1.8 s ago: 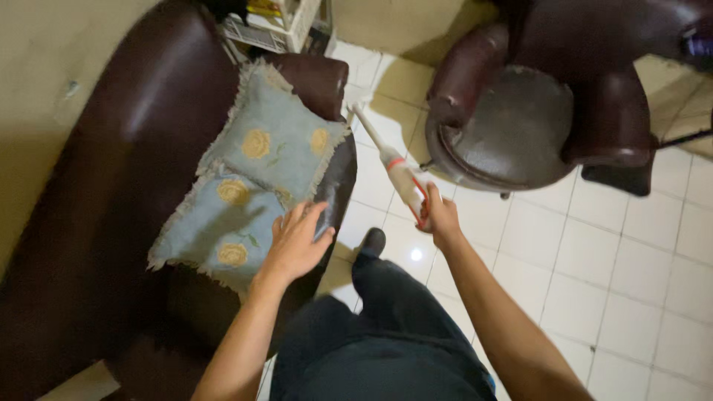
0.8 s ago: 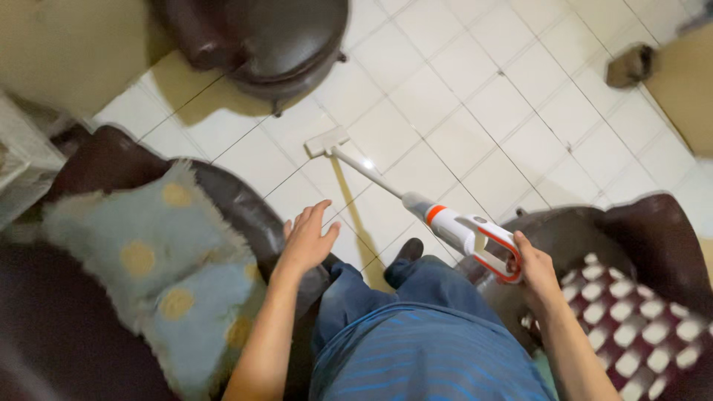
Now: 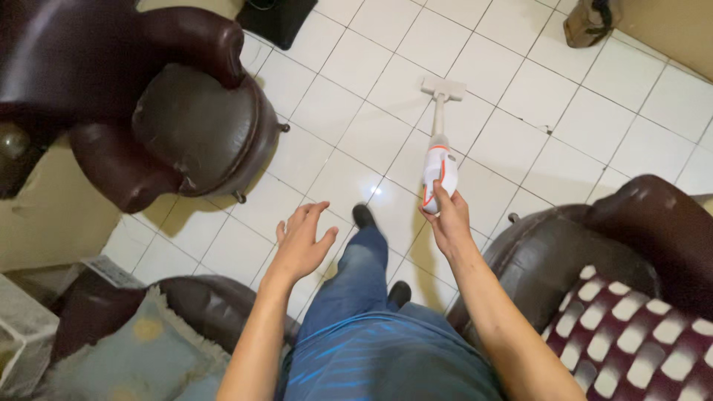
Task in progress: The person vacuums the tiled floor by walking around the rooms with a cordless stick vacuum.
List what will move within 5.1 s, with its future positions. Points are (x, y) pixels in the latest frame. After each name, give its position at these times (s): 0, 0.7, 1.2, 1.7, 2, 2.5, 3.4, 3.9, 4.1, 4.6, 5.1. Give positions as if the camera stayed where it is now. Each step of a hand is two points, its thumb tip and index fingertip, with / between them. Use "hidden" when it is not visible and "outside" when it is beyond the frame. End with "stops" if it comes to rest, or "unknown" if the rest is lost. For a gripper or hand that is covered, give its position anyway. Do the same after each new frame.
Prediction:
white and orange cordless stick vacuum: (439, 150) outside outside outside outside outside outside outside outside outside outside
left hand: (335, 233)/(325, 206) outside outside outside outside outside outside outside outside outside outside
right hand: (437, 186)/(432, 183) (480, 18)/(482, 29) outside outside outside outside outside outside outside outside outside

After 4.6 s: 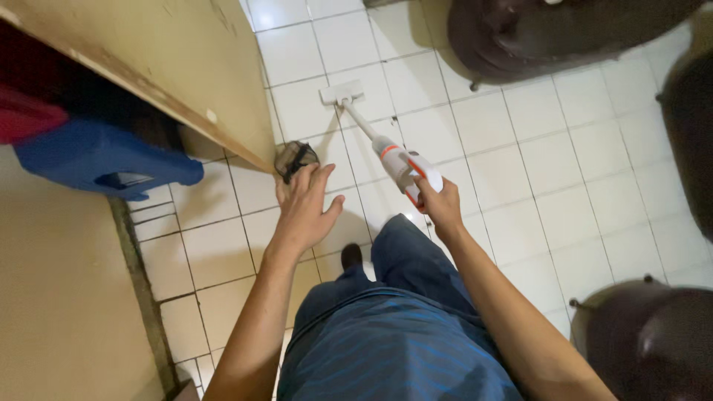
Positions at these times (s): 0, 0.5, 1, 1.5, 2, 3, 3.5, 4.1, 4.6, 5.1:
white and orange cordless stick vacuum: (389, 151) outside outside outside outside outside outside outside outside outside
left hand: (342, 200)/(331, 166) (367, 6)/outside outside outside outside outside outside outside outside outside
right hand: (418, 177)/(417, 185) outside outside outside outside outside outside outside outside outside

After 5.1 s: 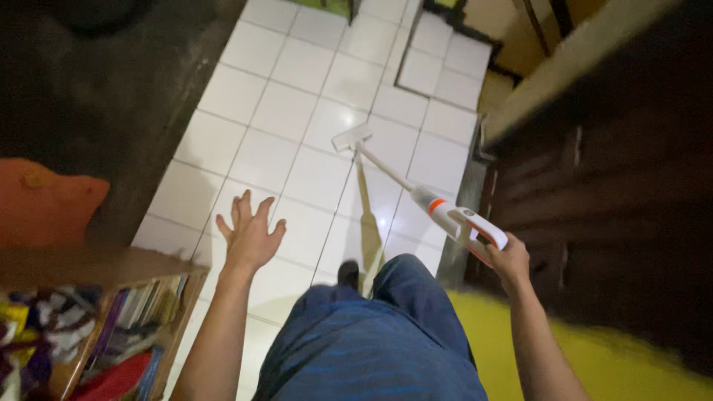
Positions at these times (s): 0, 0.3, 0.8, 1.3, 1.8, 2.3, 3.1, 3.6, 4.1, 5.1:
white and orange cordless stick vacuum: (436, 206) (424, 118) outside outside outside outside (102, 14) (139, 111) (181, 269) outside
left hand: (283, 224)/(269, 199) (307, 138)/(289, 121) (331, 35)/(305, 30) outside outside outside (259, 2)/(265, 27) (196, 43)/(214, 71) (181, 215)/(199, 228) outside
right hand: (487, 248)/(493, 241) (476, 141)/(479, 137) outside outside outside outside outside (124, 65)/(129, 78) (178, 239)/(199, 232) outside

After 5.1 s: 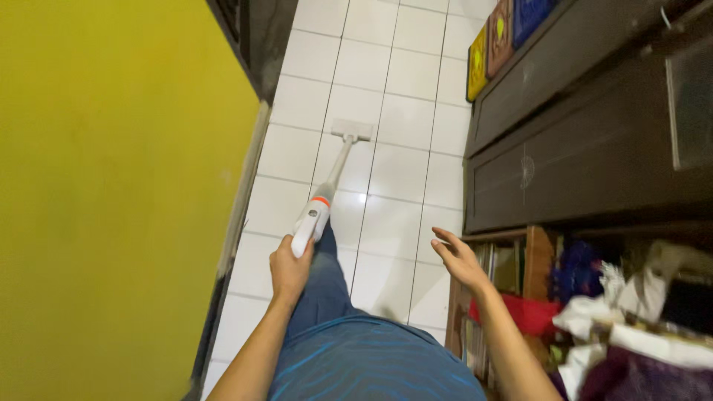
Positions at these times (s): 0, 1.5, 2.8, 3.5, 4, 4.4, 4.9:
white and orange cordless stick vacuum: (321, 202) outside outside outside outside outside outside
left hand: (311, 240)/(300, 245) outside outside outside outside outside outside
right hand: (434, 243)/(434, 230) outside outside outside outside outside outside

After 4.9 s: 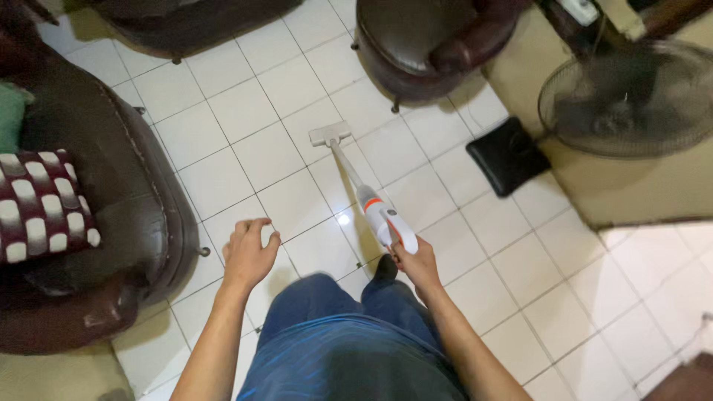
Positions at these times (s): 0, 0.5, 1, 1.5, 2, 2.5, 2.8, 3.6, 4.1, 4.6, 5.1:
white and orange cordless stick vacuum: (372, 204) (363, 90) (339, 3) outside outside outside outside (161, 76) (237, 206) (240, 345) outside
left hand: (280, 231)/(271, 218) (294, 129)/(279, 118) (212, 37)/(199, 30) outside outside outside/(99, 6) outside (136, 21)/(160, 51) (262, 160)/(271, 167) (286, 318)/(288, 334) outside
right hand: (394, 244)/(393, 245) (395, 113)/(397, 117) outside outside outside outside outside (129, 44)/(155, 61) (113, 180)/(128, 191) (106, 312)/(121, 313) outside

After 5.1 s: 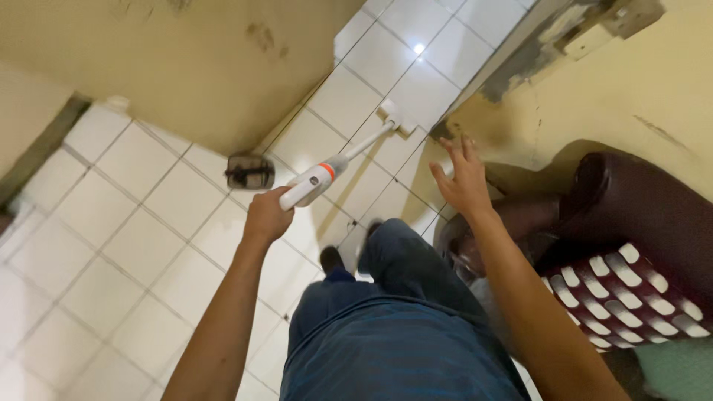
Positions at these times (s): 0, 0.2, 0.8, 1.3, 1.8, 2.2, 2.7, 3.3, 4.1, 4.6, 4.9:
white and orange cordless stick vacuum: (329, 172) (339, 97) outside outside outside outside outside outside outside outside outside
left hand: (291, 204)/(293, 189) (305, 126)/(304, 113) outside outside outside outside outside outside outside outside outside
right hand: (433, 165)/(444, 140) (434, 96)/(447, 77) outside outside outside outside outside outside outside outside outside

